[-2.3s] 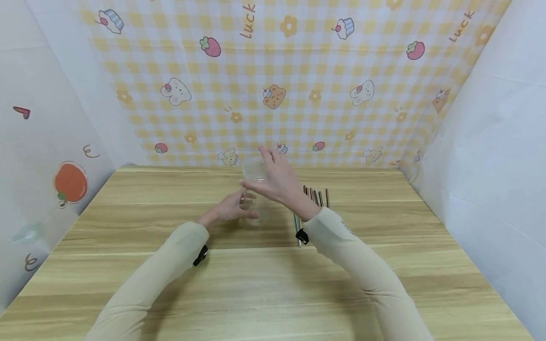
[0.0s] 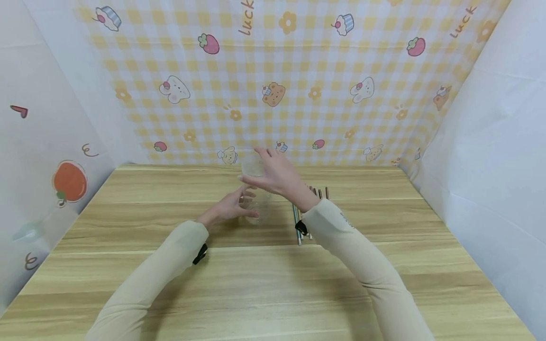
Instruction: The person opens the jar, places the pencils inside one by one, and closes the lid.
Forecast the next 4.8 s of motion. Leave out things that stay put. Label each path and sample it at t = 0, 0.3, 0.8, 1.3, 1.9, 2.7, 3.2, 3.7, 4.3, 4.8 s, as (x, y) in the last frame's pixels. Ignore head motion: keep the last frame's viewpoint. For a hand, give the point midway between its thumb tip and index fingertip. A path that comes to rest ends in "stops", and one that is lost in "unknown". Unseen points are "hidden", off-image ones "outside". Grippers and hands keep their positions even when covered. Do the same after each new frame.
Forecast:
clear round plastic jar lid: (257, 165) (257, 165) (257, 165) (257, 165) (258, 165) (278, 137) (291, 144) (310, 149) (331, 157) (356, 173)
right hand: (244, 162) (243, 163) (244, 162) (244, 165) (242, 164) (269, 126) (290, 135) (308, 143) (333, 151) (358, 167)

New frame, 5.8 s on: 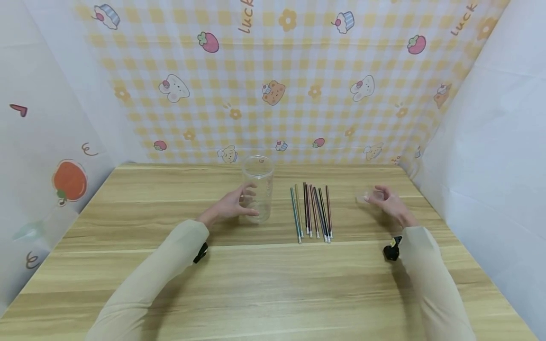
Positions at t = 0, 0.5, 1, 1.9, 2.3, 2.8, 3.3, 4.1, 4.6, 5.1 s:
red striped pencil: (329, 212) (329, 212) (329, 212) (329, 212) (329, 212) (332, 211) (335, 203) (327, 170) (320, 141) (299, 136)
right hand: (371, 193) (369, 195) (352, 181) (326, 193) (324, 197) (325, 196) (332, 182) (334, 149) (339, 121) (318, 119)

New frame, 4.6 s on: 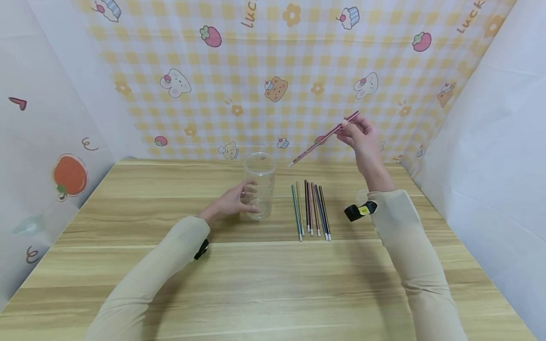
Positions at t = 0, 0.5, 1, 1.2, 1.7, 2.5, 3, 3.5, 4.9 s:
red striped pencil: (323, 139) (302, 133) (272, 163) (268, 168) (265, 182) (266, 188) (265, 189) (258, 186) (258, 186)
right hand: (342, 119) (322, 116) (286, 138) (282, 143) (274, 152) (266, 162) (264, 163) (276, 147) (322, 184)

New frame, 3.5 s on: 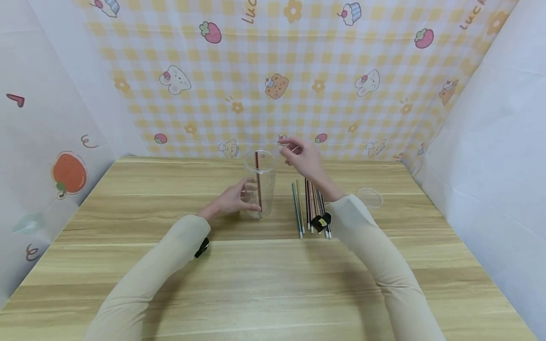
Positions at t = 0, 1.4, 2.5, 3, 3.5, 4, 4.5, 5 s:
black striped pencil: (326, 210) (326, 210) (331, 214) (336, 211) (339, 205) (339, 189) (332, 174) (325, 162)
right hand: (277, 145) (323, 183) (323, 194) (326, 186) (332, 176) (334, 158) (330, 140) (323, 126)

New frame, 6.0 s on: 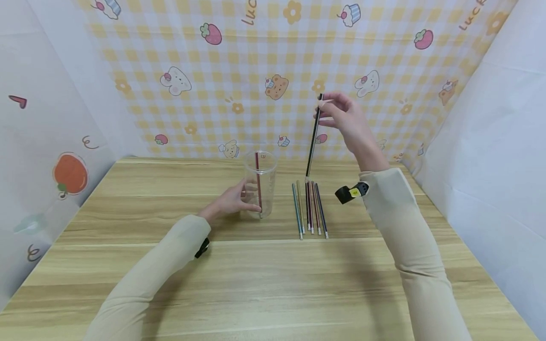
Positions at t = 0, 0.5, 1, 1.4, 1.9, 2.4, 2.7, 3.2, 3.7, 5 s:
black striped pencil: (314, 138) (306, 119) (290, 123) (276, 147) (268, 165) (261, 180) (261, 184) stops
right hand: (318, 99) (322, 81) (304, 90) (284, 113) (267, 130) (253, 149) (251, 156) (250, 156) (257, 146) (314, 180)

